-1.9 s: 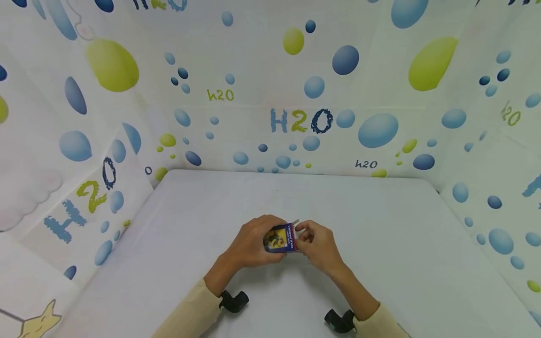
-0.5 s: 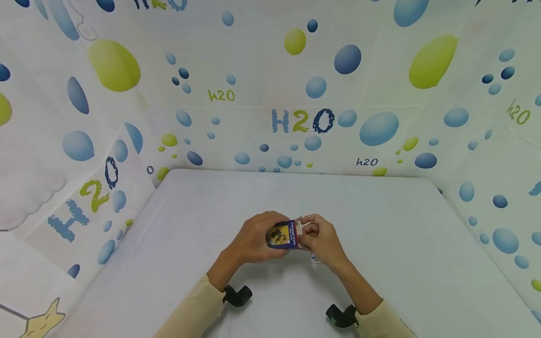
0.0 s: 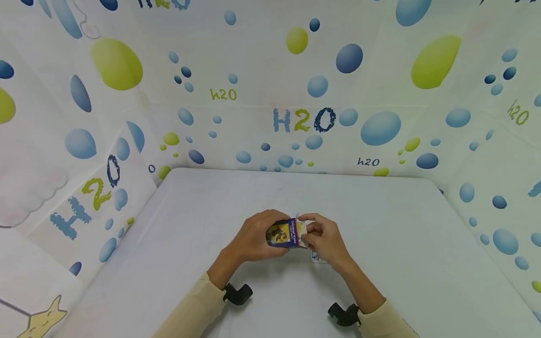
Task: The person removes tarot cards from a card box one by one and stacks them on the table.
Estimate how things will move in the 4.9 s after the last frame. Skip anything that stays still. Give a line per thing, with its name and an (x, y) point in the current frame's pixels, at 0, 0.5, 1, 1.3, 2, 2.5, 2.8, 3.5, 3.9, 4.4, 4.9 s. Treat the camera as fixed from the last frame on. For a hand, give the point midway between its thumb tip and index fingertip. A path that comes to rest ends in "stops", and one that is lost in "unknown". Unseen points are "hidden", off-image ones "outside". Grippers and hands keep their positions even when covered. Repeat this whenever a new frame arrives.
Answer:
tarot card with red-winged angel and blue figure: (302, 232) (302, 230) (302, 230) (302, 229) (305, 229) (307, 229) (306, 230) (306, 232) (308, 233) (312, 235) (324, 226)
right hand: (294, 228) (296, 225) (300, 224) (302, 225) (306, 223) (312, 225) (310, 226) (303, 221) (304, 223) (312, 228) (325, 222)

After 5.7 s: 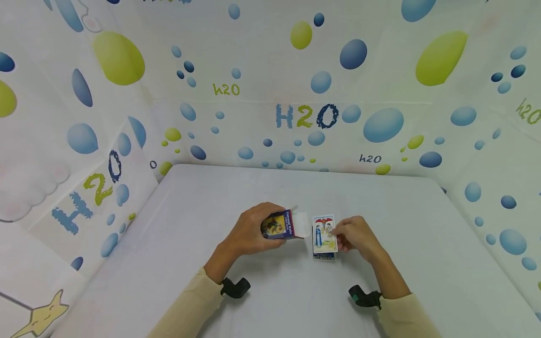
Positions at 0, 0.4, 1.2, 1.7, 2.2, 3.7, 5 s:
tarot card with red-winged angel and blue figure: (325, 234) (323, 238) (323, 242) (322, 243) (321, 243) (321, 250) (321, 250)
right hand: (326, 232) (324, 235) (326, 243) (325, 245) (325, 243) (296, 228) (295, 227)

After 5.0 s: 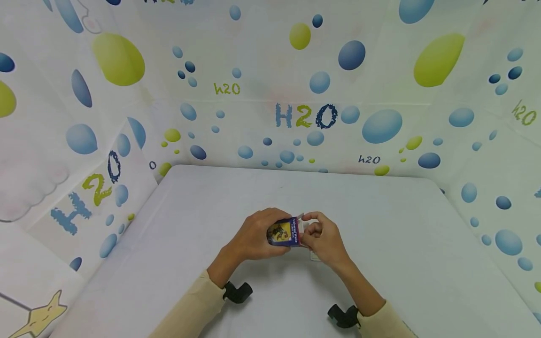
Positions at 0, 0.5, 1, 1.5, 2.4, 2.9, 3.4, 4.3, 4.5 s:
purple tarot card box: (282, 232) (282, 232) (279, 229) (277, 227) (273, 224) stops
left hand: (284, 233) (284, 234) (281, 230) (279, 228) (276, 225) (275, 224) unknown
right hand: (294, 227) (295, 227) (301, 224) (305, 225) (314, 229) (310, 232) (305, 231) (309, 226) (312, 225)

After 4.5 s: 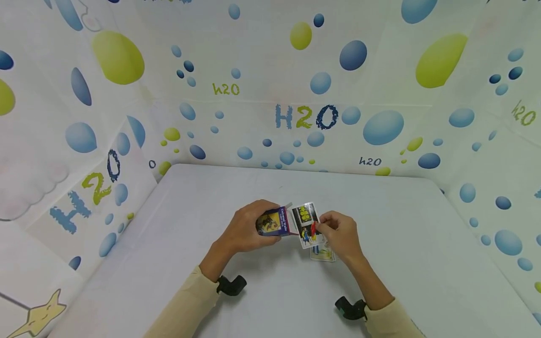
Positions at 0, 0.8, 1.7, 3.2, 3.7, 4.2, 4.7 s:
black tarot card with yellow and red figures: (308, 225) (320, 228) (318, 238) (321, 238) (321, 242) stops
right hand: (311, 225) (322, 227) (318, 233) (322, 235) (325, 243) stops

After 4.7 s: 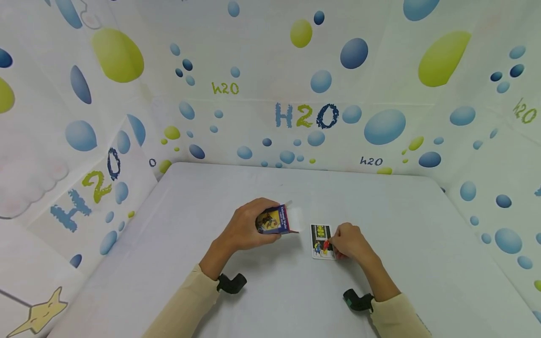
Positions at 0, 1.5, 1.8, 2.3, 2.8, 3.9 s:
purple tarot card box: (272, 220) (284, 232) stops
left hand: (273, 221) (286, 233) stops
right hand: (326, 243) (295, 230) (295, 232) (296, 231) (294, 227) (301, 223)

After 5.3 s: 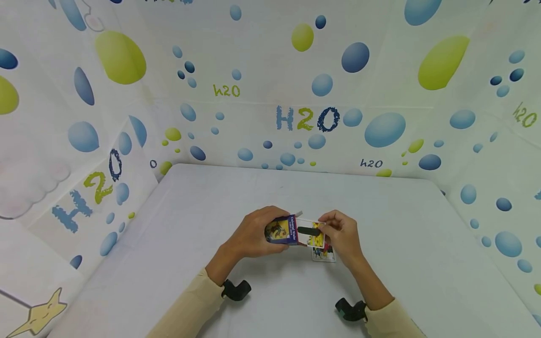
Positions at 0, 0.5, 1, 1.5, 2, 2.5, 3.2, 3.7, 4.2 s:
white tarot card with black-cloaked figure: (310, 233) (312, 234) (312, 234) (311, 234) (312, 235) (316, 232) (326, 222) (324, 234) (322, 239)
right hand: (313, 223) (316, 224) (317, 227) (310, 228) (309, 229) (317, 227) (331, 220) (326, 230) (325, 237)

